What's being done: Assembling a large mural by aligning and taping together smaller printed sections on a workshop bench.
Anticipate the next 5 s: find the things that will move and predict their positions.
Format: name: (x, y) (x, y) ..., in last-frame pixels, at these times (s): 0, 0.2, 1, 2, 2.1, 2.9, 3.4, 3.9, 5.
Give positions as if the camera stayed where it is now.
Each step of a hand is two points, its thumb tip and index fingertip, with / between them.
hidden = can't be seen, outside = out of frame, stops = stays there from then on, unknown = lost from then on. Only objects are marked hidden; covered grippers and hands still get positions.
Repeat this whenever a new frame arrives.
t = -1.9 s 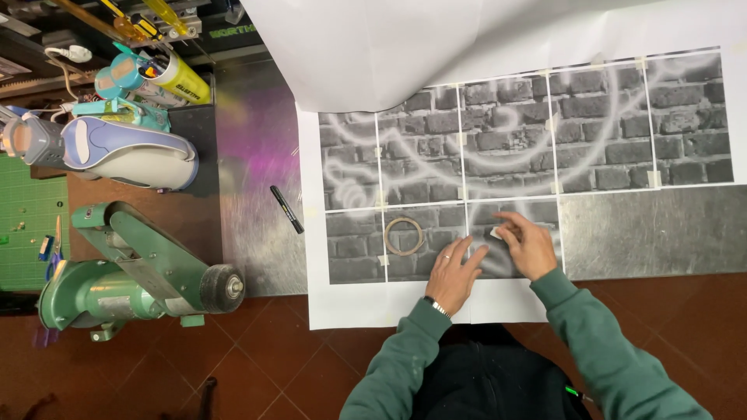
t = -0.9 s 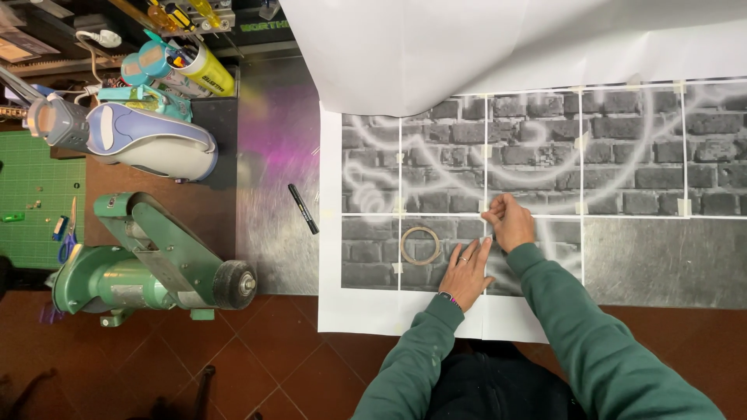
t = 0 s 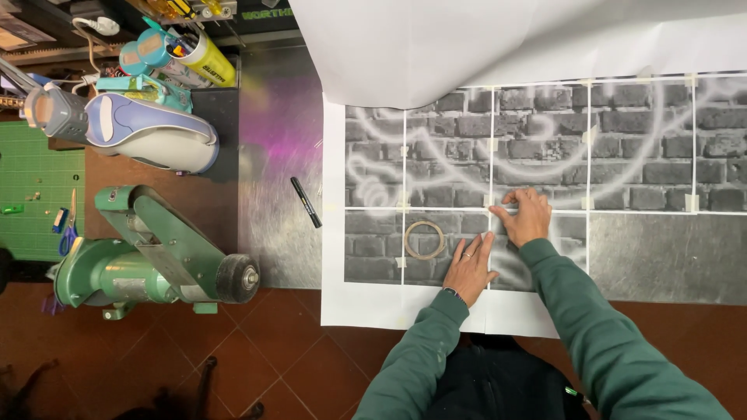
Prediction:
roll of masking tape: (425, 239) (425, 239) (425, 239) (425, 239) (425, 239) (425, 239) (423, 240) (432, 277) (415, 323)
small piece of masking tape: hidden hidden (500, 241) (487, 280) stops
left hand: (497, 274)/(489, 233) (496, 275)/(488, 233) (497, 273)/(489, 231) (482, 263)/(490, 229) (481, 263)/(490, 229) (478, 261)/(489, 230) (450, 259)/(460, 232) (428, 282)/(430, 280) (439, 333)/(441, 327)
right hand: (490, 207)/(506, 202) (477, 213)/(498, 204) (508, 240)/(511, 237) (483, 278)/(509, 256) (483, 273)/(510, 258) (486, 281)/(510, 269) (528, 293)/(536, 297) (460, 311)/(462, 284) (454, 331)/(454, 321)

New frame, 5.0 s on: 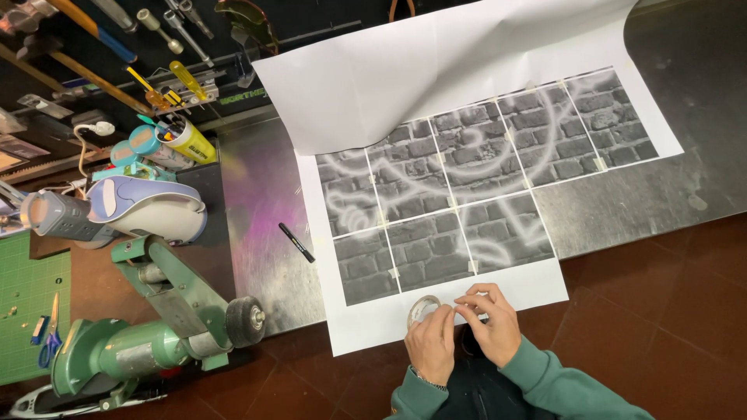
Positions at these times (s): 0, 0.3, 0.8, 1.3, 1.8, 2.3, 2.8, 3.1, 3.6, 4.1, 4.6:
roll of masking tape: (426, 315) (424, 316) (380, 253) stops
small piece of masking tape: hidden (456, 310) (506, 325) (488, 323) (485, 319) (486, 320) (486, 320) (480, 321) (484, 317) (481, 316) hidden
left hand: (450, 313)/(450, 308) (452, 322)/(453, 309) (393, 266)/(409, 238) (476, 340)/(474, 340) (483, 323)/(483, 322) (483, 320)/(480, 320) (485, 323)/(482, 318) (477, 314)/(479, 318) (481, 314)/(482, 316) (477, 312)/(480, 314) (424, 293)/(420, 276)
right hand: (462, 309)/(460, 300) (465, 303)/(464, 302) (515, 325)/(509, 322) (497, 324)/(490, 321) (494, 324)/(488, 319) (495, 325)/(493, 322) (490, 311)/(489, 316) (484, 312)/(483, 310) (487, 308)/(482, 310) (492, 309)/(488, 317) (527, 331)/(523, 328)

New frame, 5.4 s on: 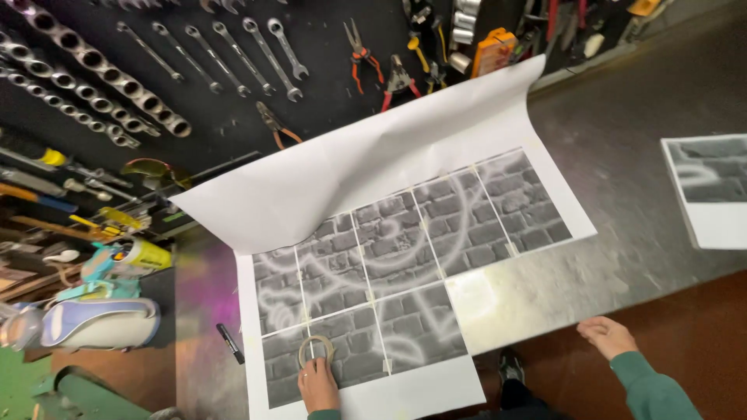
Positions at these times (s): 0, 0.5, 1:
roll of masking tape: (316, 351) (325, 360) (336, 365)
left hand: (327, 363)/(323, 360) (344, 364)/(331, 352) (361, 371)/(344, 356)
right hand: (581, 325)/(578, 317) (509, 181)/(510, 169) (388, 151)/(379, 121)

